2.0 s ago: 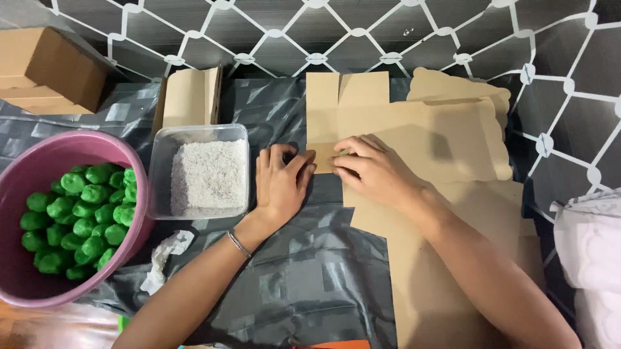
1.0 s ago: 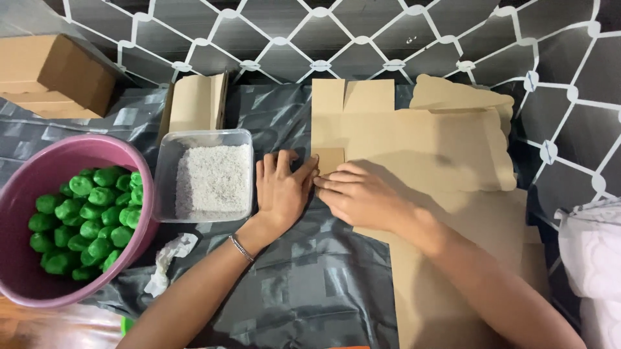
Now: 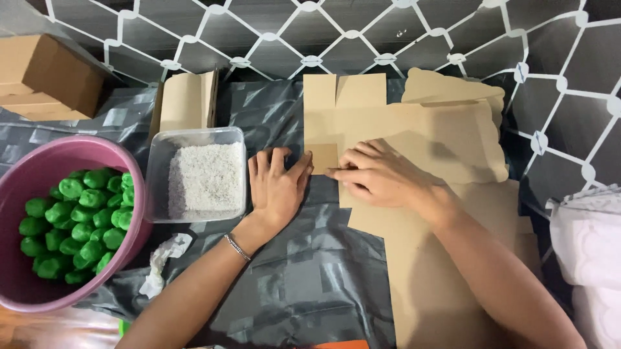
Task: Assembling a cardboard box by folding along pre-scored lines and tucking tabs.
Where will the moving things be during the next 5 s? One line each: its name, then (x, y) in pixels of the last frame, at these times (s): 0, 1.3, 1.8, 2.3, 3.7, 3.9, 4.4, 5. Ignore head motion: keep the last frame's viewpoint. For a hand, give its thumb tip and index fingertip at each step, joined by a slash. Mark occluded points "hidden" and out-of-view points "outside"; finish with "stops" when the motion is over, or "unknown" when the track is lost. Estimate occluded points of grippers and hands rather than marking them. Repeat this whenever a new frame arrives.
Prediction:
brown die-cut cardboard box blank: (395, 140) (356, 125) (346, 125) (346, 125) (341, 123) stops
left hand: (309, 166)/(307, 160) (312, 190)/(301, 160) (315, 200)/(316, 159) (299, 166)/(290, 136) (308, 181)/(296, 154) (308, 180)/(296, 153) (322, 190)/(314, 163) (317, 188)/(313, 164)
right hand: (345, 180)/(336, 177) (348, 212)/(333, 161) (343, 194)/(333, 165) (339, 135)/(341, 140) (326, 184)/(310, 155) (326, 185)/(310, 156) (326, 186)/(311, 155) (326, 175)/(303, 154)

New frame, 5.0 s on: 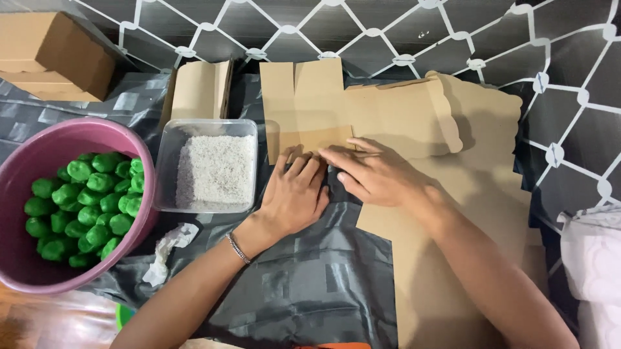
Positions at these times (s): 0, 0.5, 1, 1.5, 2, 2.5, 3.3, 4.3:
left hand: (328, 185)/(325, 161) (326, 187)/(324, 159) (352, 197)/(345, 156) (319, 193)/(311, 157) (315, 194)/(309, 157) (311, 188)/(305, 160) (357, 155)/(347, 152) (342, 167)/(345, 152)
right hand: (338, 173)/(317, 150) (368, 161)/(358, 155) (365, 161)/(354, 155) (368, 159)/(356, 154) (350, 165)/(334, 128) (383, 147)/(366, 123) (387, 142)/(375, 127) (370, 147)/(368, 139)

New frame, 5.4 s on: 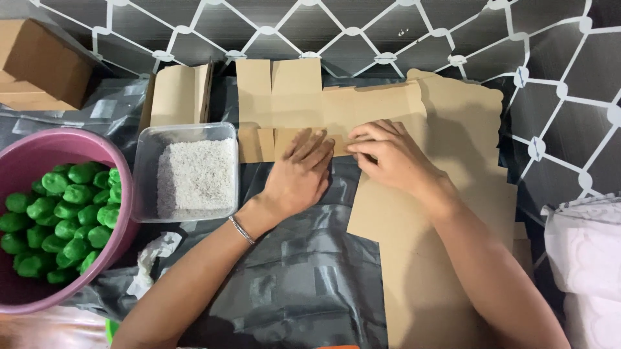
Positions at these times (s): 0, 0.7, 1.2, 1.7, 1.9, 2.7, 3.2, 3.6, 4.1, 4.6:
brown die-cut cardboard box blank: (334, 119) (333, 119) (332, 119) (331, 118) (332, 118) (332, 118) (338, 118) (347, 119) (346, 119) (359, 126)
left hand: (330, 171)/(334, 148) (330, 170)/(332, 151) (329, 171)/(332, 152) (348, 187)/(349, 158) (358, 188)/(346, 157) (335, 173)/(333, 157) (340, 175)/(339, 153) (354, 174)/(354, 148) (361, 170)/(365, 150) (366, 167)/(374, 158)
right hand: (358, 154)/(354, 153) (361, 157)/(354, 163) (373, 149)/(371, 156) (370, 155)/(366, 157) (370, 153)/(366, 158) (374, 159)/(368, 159) (410, 158)/(396, 158) (414, 167)/(403, 150) (420, 169)/(422, 140) (439, 189)/(440, 157)

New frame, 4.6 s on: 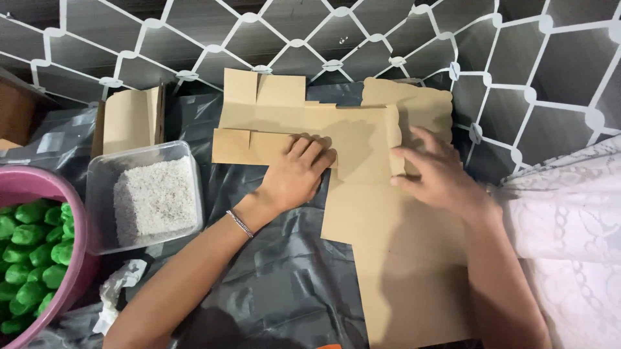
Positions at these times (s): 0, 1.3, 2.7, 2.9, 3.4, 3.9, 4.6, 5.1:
left hand: (325, 168)/(331, 158) (345, 163)/(336, 159) (343, 165)/(357, 157) (347, 168)/(367, 166) (351, 170)/(363, 167) (352, 170)/(358, 168) (388, 197)/(378, 171) (385, 229)/(376, 173)
right hand: (395, 180)/(392, 150) (374, 166)/(372, 155) (394, 167)/(378, 152) (396, 169)/(380, 148) (396, 171)/(387, 157) (387, 177)/(377, 187) (405, 177)/(394, 183) (404, 178)/(395, 180)

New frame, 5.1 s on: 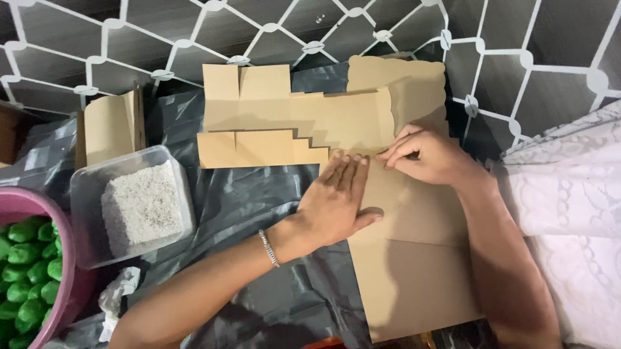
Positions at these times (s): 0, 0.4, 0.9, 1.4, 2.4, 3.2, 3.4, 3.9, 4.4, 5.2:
left hand: (380, 218)/(366, 161) (364, 209)/(342, 163) (366, 210)/(344, 166) (357, 179)/(349, 154) (381, 152)/(375, 146) (375, 148)/(370, 145) (378, 149)/(371, 144) (387, 150)/(368, 142) (384, 158)/(371, 144) (380, 161)/(375, 150)
right hand: (396, 163)/(387, 166) (396, 162)/(386, 168) (373, 172)/(374, 180) (396, 168)/(385, 145) (384, 150)/(386, 134) (388, 159)/(388, 136) (390, 159)/(390, 135) (387, 160)/(389, 127) (390, 160)/(392, 125) (384, 164)/(379, 154)

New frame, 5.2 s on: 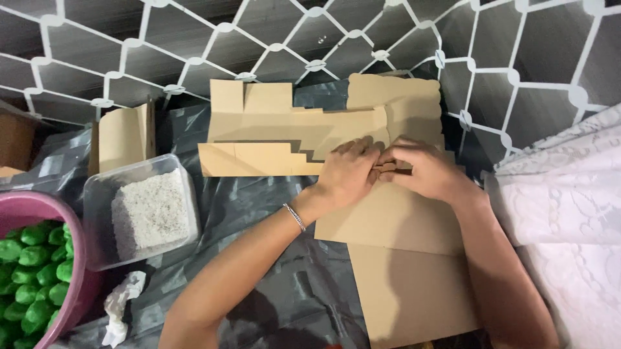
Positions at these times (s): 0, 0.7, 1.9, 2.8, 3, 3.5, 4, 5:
brown die-cut cardboard box blank: (302, 134) (327, 132) (312, 125) (312, 124) (309, 121) (307, 121) stops
left hand: (379, 171)/(374, 161) (263, 192)/(249, 163) (245, 172)/(230, 160) (261, 169)/(270, 150) (263, 164)/(275, 158) (277, 157)/(289, 151) (273, 155)/(285, 156) (272, 159)/(281, 163)
right hand: (382, 174)/(378, 164) (422, 144)/(412, 123) (323, 158)/(318, 151) (281, 166)/(284, 167) (283, 165)/(286, 168) (295, 153)/(299, 172) (291, 158)/(300, 175) (284, 151)/(298, 174)

